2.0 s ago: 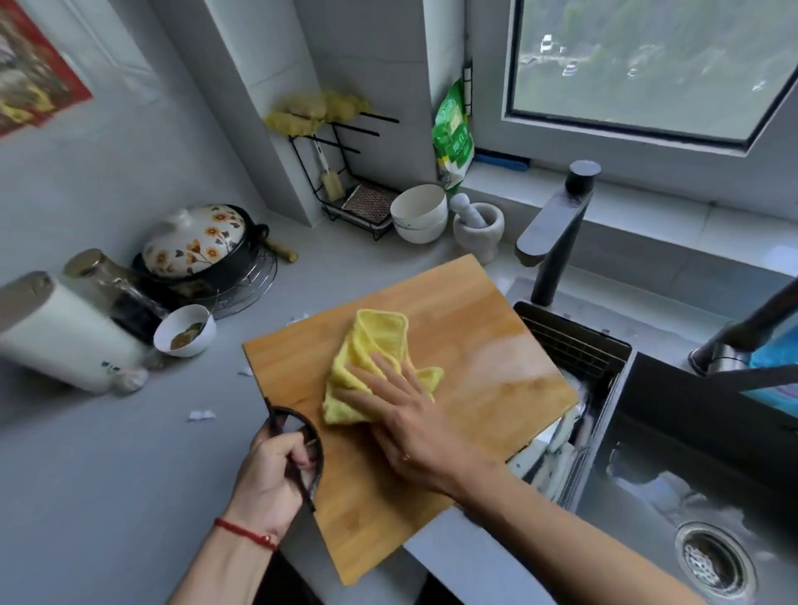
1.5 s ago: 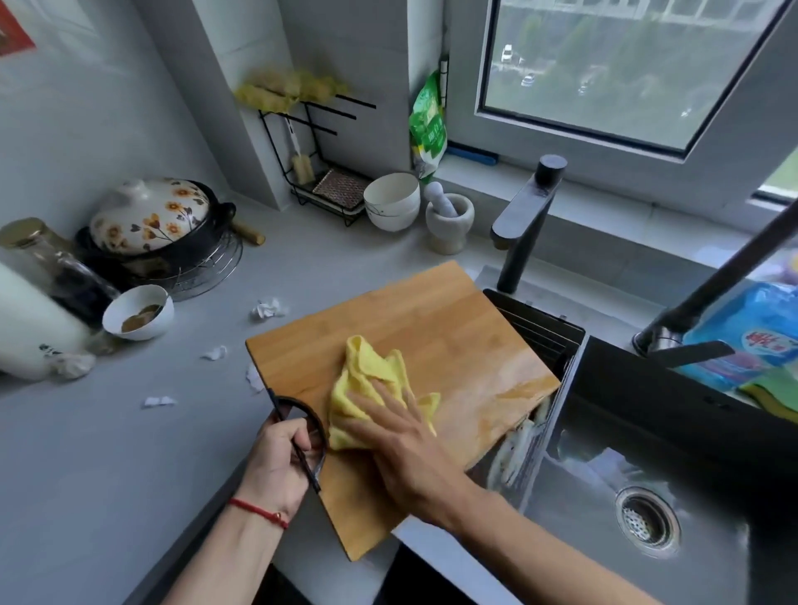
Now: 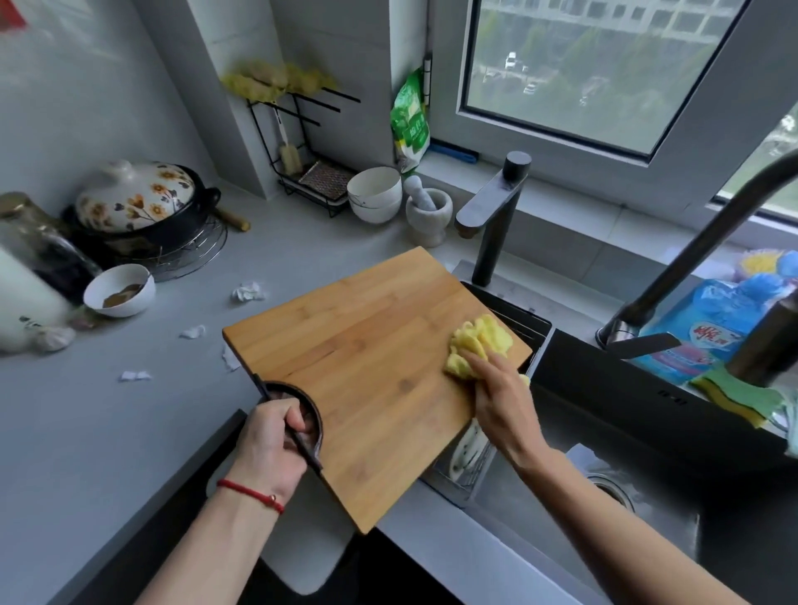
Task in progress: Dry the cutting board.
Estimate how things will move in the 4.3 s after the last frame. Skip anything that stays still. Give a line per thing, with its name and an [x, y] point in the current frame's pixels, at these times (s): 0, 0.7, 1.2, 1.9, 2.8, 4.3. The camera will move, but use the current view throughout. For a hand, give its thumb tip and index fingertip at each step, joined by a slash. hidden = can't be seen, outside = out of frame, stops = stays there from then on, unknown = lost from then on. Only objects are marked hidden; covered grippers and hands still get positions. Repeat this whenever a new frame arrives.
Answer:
wooden cutting board: [372, 372] [377, 394] [409, 413] [370, 428] [330, 359] [391, 376]
yellow cloth: [479, 344] [497, 261] [345, 292] [494, 304] [415, 421] [436, 189]
left hand: [301, 430]/[266, 415] [266, 460]/[241, 429] [299, 457]/[297, 434] [244, 469]/[266, 413] [265, 423]/[228, 423] [271, 414]/[291, 376]
right hand: [470, 376]/[454, 350] [505, 269]/[493, 265] [309, 301]/[310, 294] [504, 326]/[492, 292] [416, 426]/[422, 375] [429, 274]/[428, 191]

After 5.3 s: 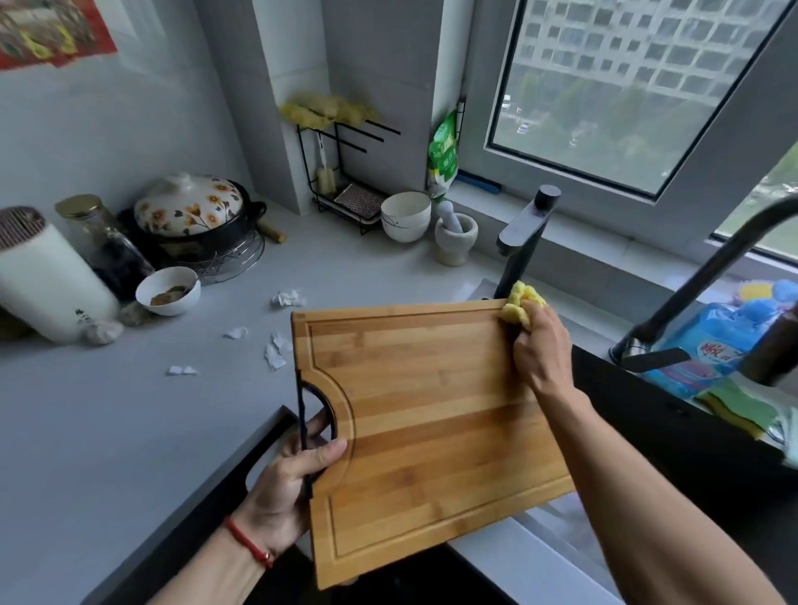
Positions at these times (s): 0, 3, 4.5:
wooden cutting board: [424, 427] [318, 348] [307, 161]
yellow cloth: [520, 306] [515, 237] hidden
left hand: [347, 443]/[360, 409] [267, 361]/[277, 336] [260, 91]/[262, 81]
right hand: [532, 332]/[517, 307] [546, 205]/[558, 215] [308, 108]/[315, 102]

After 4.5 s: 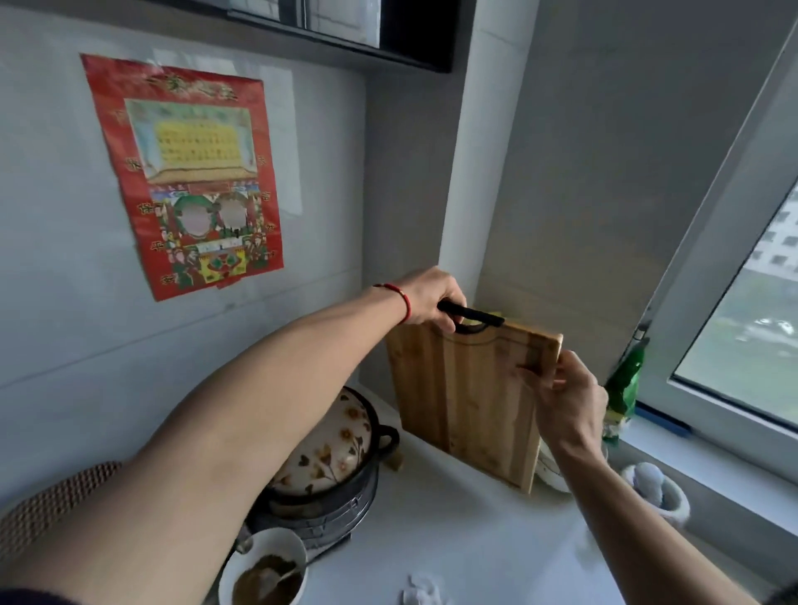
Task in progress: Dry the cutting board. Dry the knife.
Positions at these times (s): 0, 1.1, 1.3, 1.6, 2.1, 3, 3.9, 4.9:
wooden cutting board: [468, 393] [403, 348] stops
left hand: [451, 334]/[454, 322] [391, 338]/[382, 314] [471, 401]/[481, 391] outside outside outside outside outside
right hand: [520, 367]/[535, 364] [444, 359]/[456, 351] [529, 485]/[522, 460] outside outside outside outside outside

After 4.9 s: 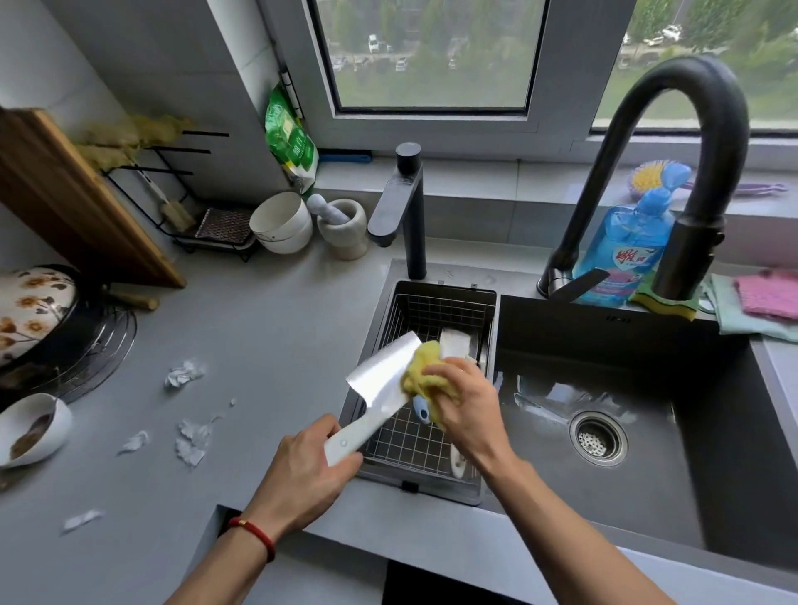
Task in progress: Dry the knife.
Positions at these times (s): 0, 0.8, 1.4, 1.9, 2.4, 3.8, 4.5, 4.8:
yellow cloth: [426, 372] [402, 376] [387, 369] [392, 376] [432, 285] [397, 374] [166, 422] outside
white-handled cleaver: [377, 393] [400, 357] [412, 333] [400, 318] [401, 368] [372, 362] outside outside
left hand: [360, 449]/[335, 451] [382, 427]/[374, 417] [351, 350]/[392, 399] [357, 346]/[402, 366] [376, 387]/[389, 417] [353, 391]/[368, 415] outside/[4, 563] outside
right hand: [420, 388]/[421, 374] [401, 411]/[380, 392] [378, 386]/[369, 364] [377, 414]/[370, 381] [423, 297]/[415, 287] [396, 387]/[375, 370] [175, 381]/[153, 378] [3, 441]/outside

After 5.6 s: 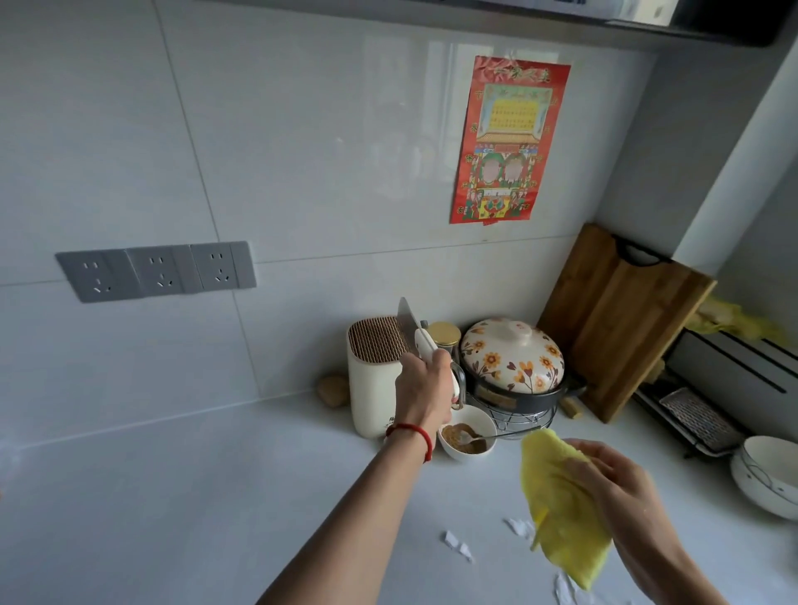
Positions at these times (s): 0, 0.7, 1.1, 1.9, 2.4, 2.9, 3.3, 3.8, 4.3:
yellow cloth: [564, 505] [536, 458] [489, 452] [485, 462] [503, 477] outside outside outside outside
white-handled cleaver: [420, 337] [436, 315] [424, 296] [415, 310] [412, 300] [426, 318] hidden hidden hidden
left hand: [439, 353]/[434, 366] [434, 311]/[430, 317] [445, 264]/[429, 276] [418, 267]/[412, 304] [412, 269]/[405, 292] [600, 601]/[609, 586] outside outside outside
right hand: [567, 463]/[558, 450] [534, 421]/[525, 403] [491, 417]/[484, 397] [491, 433]/[479, 413] [508, 454]/[495, 434] outside/[718, 598] outside outside outside

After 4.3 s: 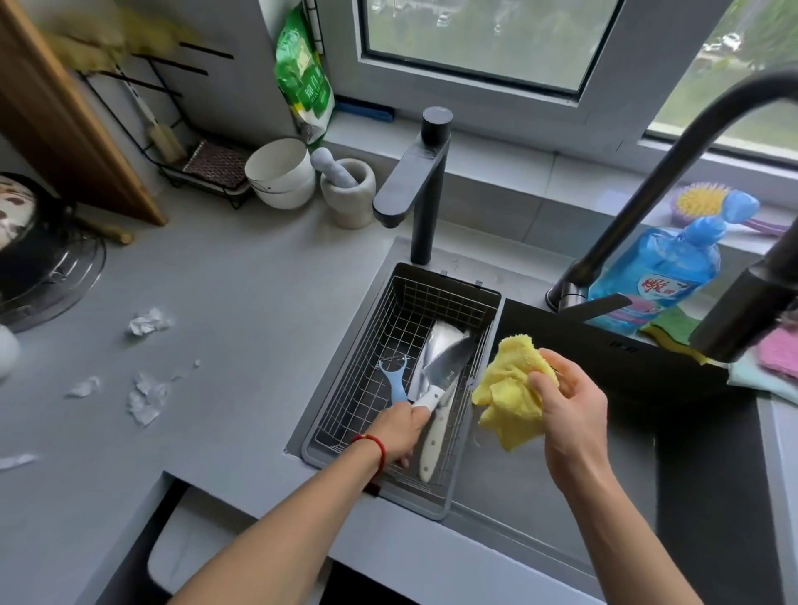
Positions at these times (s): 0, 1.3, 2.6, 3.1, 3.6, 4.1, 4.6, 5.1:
yellow cloth: [512, 389] [438, 361] [425, 345] [378, 396] [437, 465] [394, 386] [275, 370] outside
white-handled chef's knife: [436, 384] [347, 376] [378, 383] [391, 366] [366, 367] [396, 372] [140, 407] outside
left hand: [421, 413]/[421, 432] [326, 433]/[327, 436] [339, 409]/[364, 444] [336, 372]/[396, 422] [357, 399]/[348, 412] [375, 422]/[351, 412] [119, 481]/[125, 501] outside
right hand: [533, 374]/[541, 348] [460, 339]/[465, 332] [428, 373]/[417, 355] [350, 440]/[334, 426] [435, 433]/[432, 409] [397, 406]/[388, 385] [281, 342]/[275, 325] outside

